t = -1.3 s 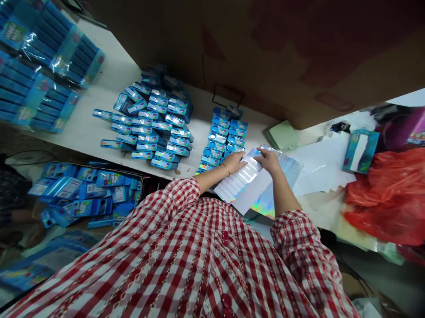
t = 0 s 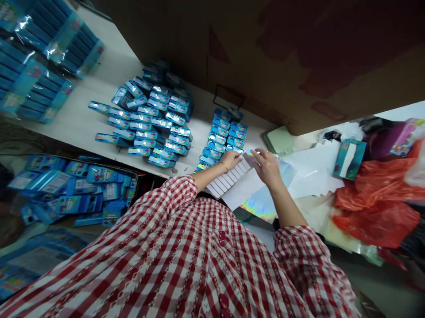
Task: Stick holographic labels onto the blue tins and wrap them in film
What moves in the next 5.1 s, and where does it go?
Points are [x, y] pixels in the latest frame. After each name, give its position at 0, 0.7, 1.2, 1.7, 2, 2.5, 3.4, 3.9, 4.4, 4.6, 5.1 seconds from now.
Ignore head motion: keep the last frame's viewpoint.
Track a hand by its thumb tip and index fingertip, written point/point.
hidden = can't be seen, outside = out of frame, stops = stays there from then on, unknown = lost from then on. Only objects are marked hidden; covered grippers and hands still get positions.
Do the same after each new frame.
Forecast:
holographic label strip: [249, 154] [254, 154] [217, 153] [208, 151] [208, 150] hidden hidden hidden hidden hidden hidden
holographic label strip: hidden hidden hidden hidden hidden hidden [254, 159] [252, 155] [214, 146] stops
left hand: [242, 159]/[241, 162] [240, 154]/[242, 152] [213, 151]/[212, 146] [202, 149]/[201, 144] [204, 149]/[202, 144] [216, 151]/[221, 148] [243, 159]/[244, 161] [231, 146]/[237, 149] [207, 143]/[205, 136] [206, 138]/[205, 131] [208, 143]/[207, 136]
right hand: [253, 159]/[250, 152] [259, 158]/[258, 159] [224, 152]/[225, 154] unknown

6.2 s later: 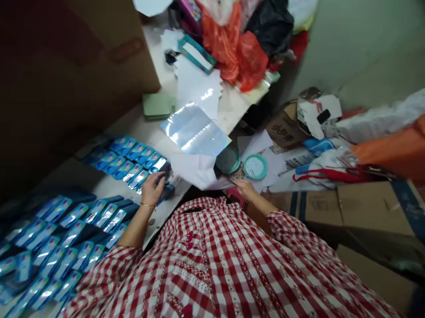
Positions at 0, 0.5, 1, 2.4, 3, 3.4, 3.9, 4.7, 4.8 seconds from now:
white label backing sheet: [196, 170] [295, 184] hidden hidden hidden hidden hidden hidden hidden
holographic label sheet: [196, 132] [196, 132] [199, 135] [207, 121] [201, 125] [196, 124] [193, 108] [194, 117] [193, 117]
left hand: [164, 177]/[167, 174] [170, 157]/[170, 155] [180, 148]/[179, 146] [181, 110]/[181, 110] [177, 118]/[178, 123] [172, 109]/[171, 118] [152, 96]/[155, 101] [168, 103]/[166, 103] [169, 104]/[167, 106]
right hand: [236, 188]/[231, 189] [258, 174]/[258, 172] [187, 119]/[179, 109] [184, 114]/[180, 114] [178, 114]/[178, 116] [182, 106]/[173, 102] [188, 82]/[187, 89] [172, 105]/[172, 106] [172, 106]/[173, 108]

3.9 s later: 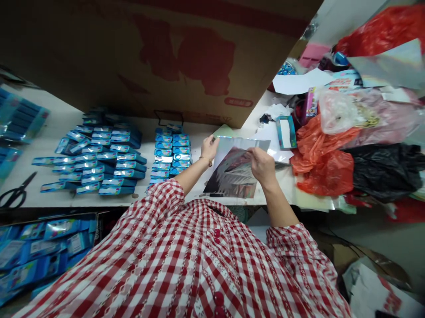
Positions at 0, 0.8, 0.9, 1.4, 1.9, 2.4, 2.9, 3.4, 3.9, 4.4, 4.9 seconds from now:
holographic label sheet: [235, 168] [225, 177] [225, 176] [222, 173] [231, 178] [218, 180] [213, 177] [182, 174] [174, 177] [178, 169] [178, 169]
holographic label strip: hidden hidden hidden hidden hidden hidden hidden [173, 158] [159, 155] [156, 154] [162, 153]
left hand: [220, 137]/[220, 139] [218, 154]/[218, 152] [218, 155]/[218, 153] [206, 150]/[206, 153] [209, 160]/[207, 162] [200, 161]/[199, 164] [192, 161]/[192, 164] [172, 156]/[169, 161] [157, 159]/[159, 160] [151, 154]/[151, 149] [158, 152]/[157, 147]
right hand: [247, 154]/[243, 155] [221, 156]/[222, 154] [221, 157]/[221, 156] [230, 158]/[237, 159] [226, 148]/[231, 151] [202, 162]/[197, 160] [198, 165]/[196, 166] [174, 160]/[171, 160] [160, 154]/[165, 157] [159, 151]/[162, 155] [165, 152]/[167, 153]

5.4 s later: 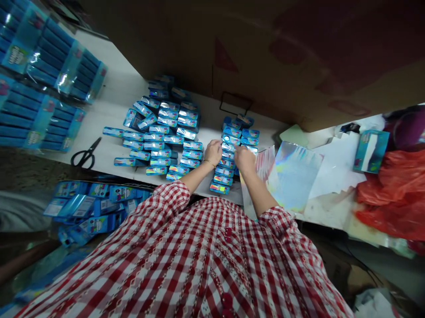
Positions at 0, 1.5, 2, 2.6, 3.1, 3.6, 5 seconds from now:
holographic label strip: hidden [247, 157] [249, 153] [254, 151] [257, 165] [250, 168] hidden
left hand: [223, 148]/[227, 144] [239, 156]/[240, 159] [225, 144]/[229, 144] [238, 142]/[244, 146] [253, 162]/[254, 158] [241, 158]/[248, 152] [245, 162]/[249, 156]
right hand: [241, 151]/[237, 145] [250, 160]/[250, 163] [252, 149]/[253, 151] [266, 150]/[264, 154] [263, 166]/[263, 168] [250, 169]/[250, 173] [257, 161]/[253, 158]

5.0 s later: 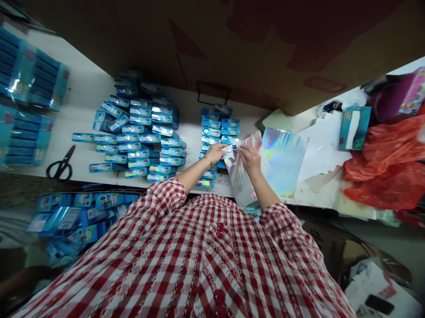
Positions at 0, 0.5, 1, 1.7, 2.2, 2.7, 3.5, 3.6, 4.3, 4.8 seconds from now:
holographic label strip: hidden hidden hidden hidden [238, 150] [207, 134] [208, 130] [207, 130] [209, 132] [211, 132]
left hand: [227, 153]/[231, 147] [227, 157]/[235, 145] [229, 156]/[237, 144] [228, 155]/[234, 144] [223, 141]/[228, 143] [200, 133]/[200, 132] [201, 130]/[200, 125] [201, 130]/[200, 125] [200, 133]/[206, 128] [237, 145]/[239, 147]
right hand: [239, 150]/[235, 148] [237, 152]/[231, 145] [238, 150]/[233, 144] [238, 156]/[233, 152] [245, 147]/[245, 149] [213, 133]/[213, 135] [215, 130]/[214, 131] [215, 130]/[213, 131] [219, 135]/[214, 133] [245, 148]/[238, 143]

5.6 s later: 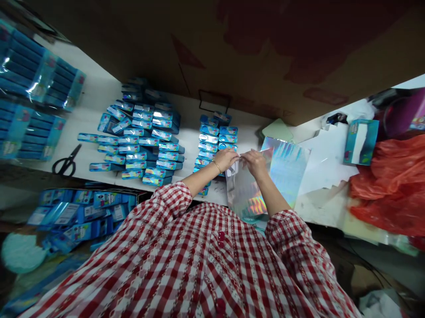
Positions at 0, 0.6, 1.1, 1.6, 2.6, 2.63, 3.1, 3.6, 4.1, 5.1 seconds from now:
holographic label sheet: [248, 185] [248, 181] [246, 181] [245, 183] [242, 168] [242, 168] [242, 168] [245, 180] [248, 182] [241, 176]
holographic label strip: hidden hidden [242, 155] [242, 155] [203, 128] [203, 128] [205, 128] [209, 130] stops
left hand: [239, 158]/[239, 160] [237, 153]/[235, 159] [237, 154]/[234, 160] [228, 144]/[232, 147] [199, 126]/[197, 119] [200, 126]/[198, 119] [196, 134]/[204, 130] [241, 154]/[238, 151] [242, 156]/[238, 159] [234, 149]/[233, 155]
right hand: [243, 156]/[238, 157] [247, 162]/[244, 160] [241, 158]/[237, 157] [248, 154]/[248, 156] [212, 126]/[211, 131] [212, 126]/[211, 131] [212, 134]/[208, 131] [254, 148]/[248, 145] [244, 153]/[240, 155] [240, 155]/[236, 153]

